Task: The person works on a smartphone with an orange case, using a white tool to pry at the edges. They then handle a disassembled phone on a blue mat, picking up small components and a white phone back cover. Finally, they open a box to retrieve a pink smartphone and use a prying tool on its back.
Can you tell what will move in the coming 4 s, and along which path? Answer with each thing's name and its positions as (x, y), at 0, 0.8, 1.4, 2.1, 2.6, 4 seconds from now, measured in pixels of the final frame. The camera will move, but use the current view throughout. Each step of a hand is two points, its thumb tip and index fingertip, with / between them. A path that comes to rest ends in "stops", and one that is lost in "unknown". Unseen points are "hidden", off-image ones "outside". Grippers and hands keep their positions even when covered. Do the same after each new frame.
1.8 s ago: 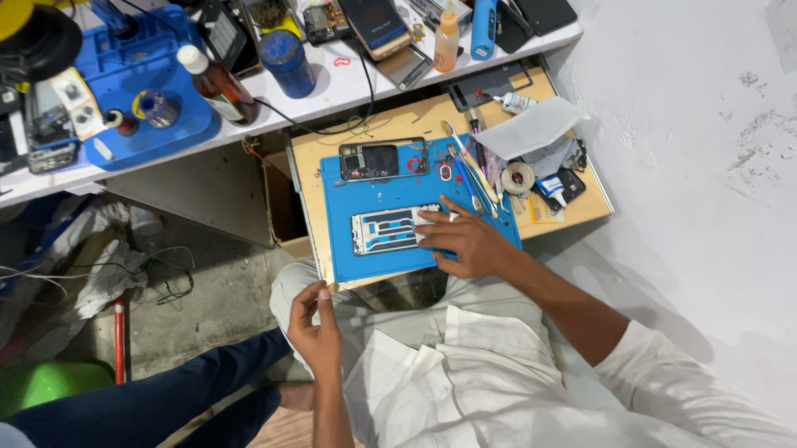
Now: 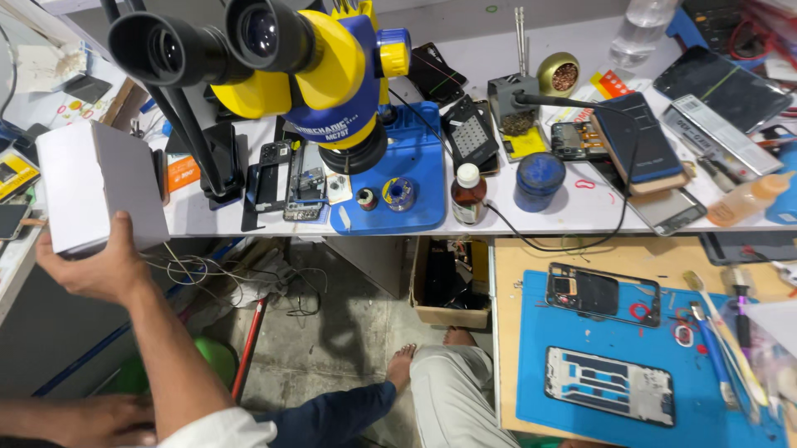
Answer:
white cardboard box: (100, 187) outside outside outside outside outside
purple screen package: hidden hidden outside outside outside (674, 355)
left hand: (123, 224)/(58, 228) outside outside outside outside outside
right hand: (545, 445)/(541, 437) outside (518, 442)/outside outside outside (704, 383)/(716, 377)

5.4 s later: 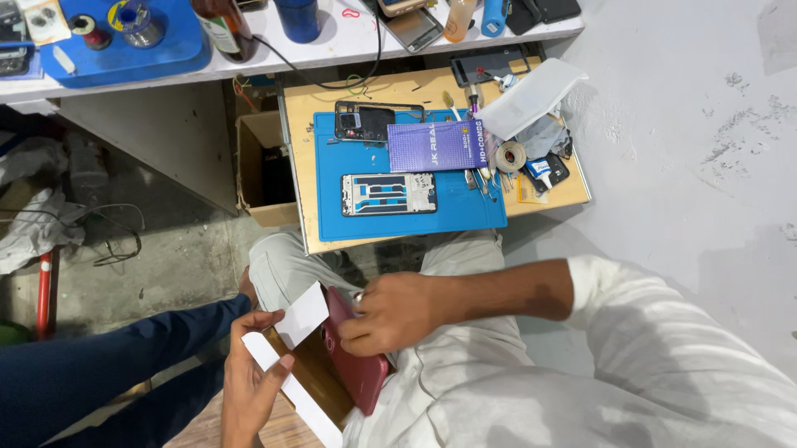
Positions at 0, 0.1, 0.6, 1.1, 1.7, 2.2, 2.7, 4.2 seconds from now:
white cardboard box: (315, 363) (315, 358) (312, 352) (304, 359) (314, 364) (302, 363) outside hidden
pink smartphone: (356, 355) (369, 326) (396, 185) (396, 193) stops
left hand: (287, 355)/(264, 317) (285, 344)/(262, 311) (276, 346)/(263, 305) (270, 350)/(247, 303) (313, 327)/(248, 307) (374, 378)/(307, 342) (35, 301)/outside (298, 181)/(321, 173)
right hand: (370, 342)/(350, 337) (394, 310)/(366, 309) (382, 197)/(360, 173) (353, 374)/(315, 287) (355, 356)/(328, 321) (340, 374)/(322, 313) (374, 303)/(371, 300) (430, 191)/(432, 144)

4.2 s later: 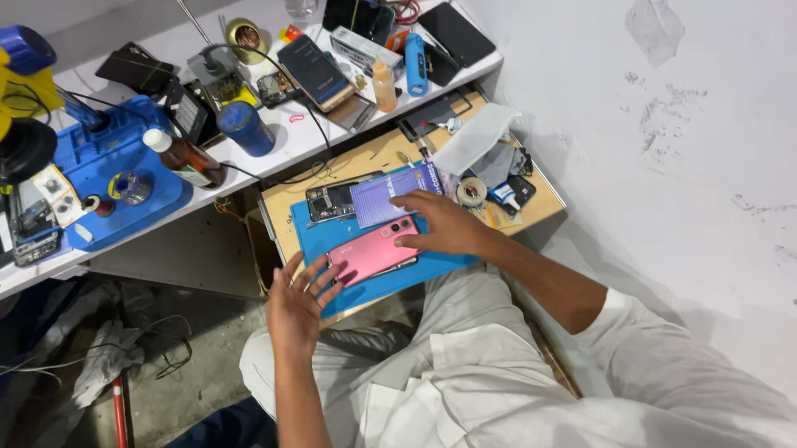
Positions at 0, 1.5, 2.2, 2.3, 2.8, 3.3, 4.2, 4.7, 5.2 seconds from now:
purple screen package: (392, 195) (400, 200) (405, 205) stops
pink smartphone: (372, 251) (326, 277) (244, 317) (242, 309) (241, 300) (256, 266) (263, 267) (258, 269) (247, 276)
SIM ejector pin on orange string: hidden hidden hidden hidden (265, 246) (239, 225) (232, 220) stops
left hand: (280, 272)/(303, 255) (302, 294)/(335, 261) (260, 318)/(236, 301) (257, 308)/(235, 300) (226, 301)/(228, 276) (232, 261)/(246, 258) (247, 259)/(250, 257) (247, 257)/(244, 260) (248, 256)/(233, 277)
right hand: (401, 245)/(393, 201) (433, 220)/(396, 174) (328, 237)/(311, 188) (276, 238)/(276, 200) (253, 233)/(261, 243) (245, 225)/(244, 236) (234, 227)/(236, 228) stops

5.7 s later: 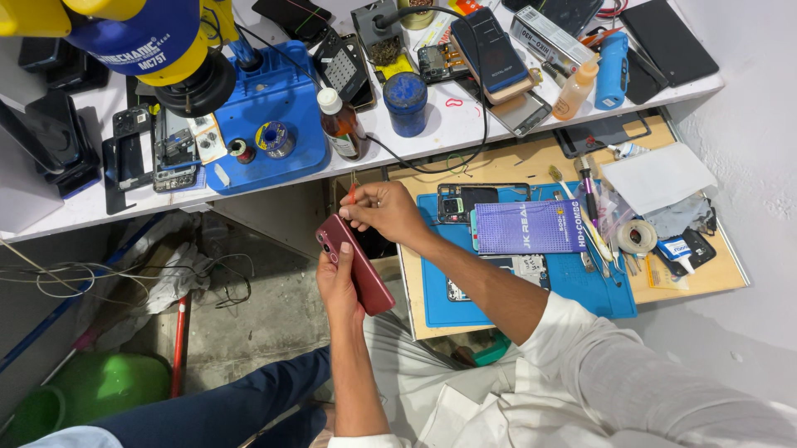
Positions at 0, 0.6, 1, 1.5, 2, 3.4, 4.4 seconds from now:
pink smartphone: (356, 264) (358, 265) (345, 277) (439, 298) (480, 300) (477, 293) (483, 346)
SIM ejector pin on orange string: (349, 202) (352, 204) (359, 208) hidden hidden (369, 185) (369, 185)
small SIM card tray: hidden hidden hidden hidden hidden (509, 251) (557, 236)
left hand: (345, 244)/(344, 239) (359, 242)/(342, 244) (341, 253)/(331, 258) (458, 281)/(430, 275) (505, 288)/(464, 285) (498, 276)/(468, 274) (416, 301)/(479, 307)
right hand: (345, 210)/(344, 207) (347, 209)/(353, 212) (356, 205)/(359, 210) (462, 253)/(458, 236) (500, 262)/(512, 242) (519, 244)/(518, 247) (535, 332)/(529, 312)

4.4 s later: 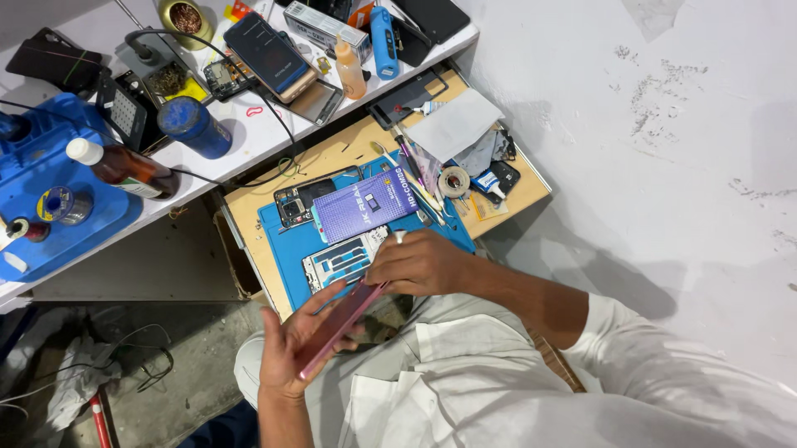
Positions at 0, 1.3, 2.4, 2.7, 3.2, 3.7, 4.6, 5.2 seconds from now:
purple screen package: (365, 207) (365, 207) (365, 207) (365, 207) (365, 207) (368, 208) (449, 120) (484, 123)
pink smartphone: (340, 327) (284, 364) (303, 358) (303, 358) (309, 346) (316, 346) (313, 343) (328, 322)
small SIM card tray: (371, 203) hidden (300, 155) (251, 138) (251, 131) (268, 129) stops
left hand: (260, 313)/(339, 291) (253, 369)/(266, 340) (276, 357)/(287, 331) (276, 362)/(284, 333) (286, 348)/(291, 319) (289, 345)/(303, 317) (285, 337)/(301, 314) (302, 321)/(318, 293)
right hand: (382, 296)/(368, 281) (371, 210)/(365, 192) (304, 156)/(304, 152) (256, 126)/(255, 123) (260, 138)/(264, 128) (400, 228)/(362, 185) (461, 157)/(467, 113) (478, 156)/(504, 121)

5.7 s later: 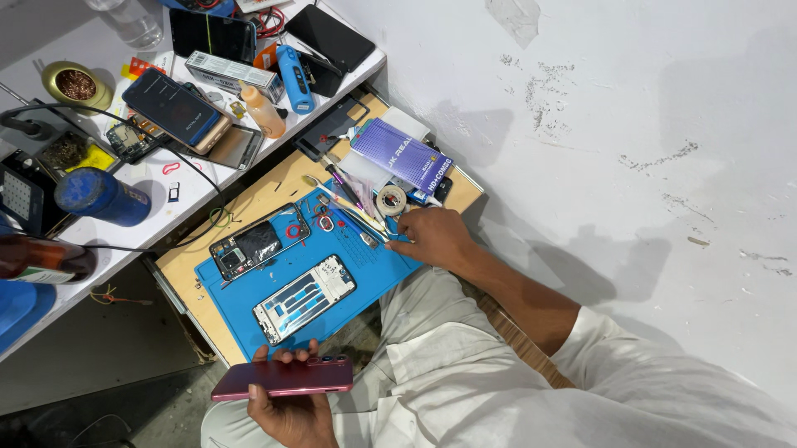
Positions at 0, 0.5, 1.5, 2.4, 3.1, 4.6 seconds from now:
pink smartphone: (283, 377) (278, 383) (279, 385) (262, 402) (276, 385) (278, 384)
roll of beige tape: (391, 199) (391, 199) (391, 199) (375, 198) (389, 201) (351, 230)
left hand: (253, 385)/(265, 348) (247, 390)/(262, 353) (247, 393)/(262, 355) (232, 412)/(244, 372) (246, 390)/(262, 355) (250, 388)/(264, 353)
right hand: (391, 244)/(405, 237) (415, 223)/(416, 217) (414, 223)/(401, 212) (364, 206)/(370, 197) (396, 226)/(395, 208) (406, 221)/(408, 211)

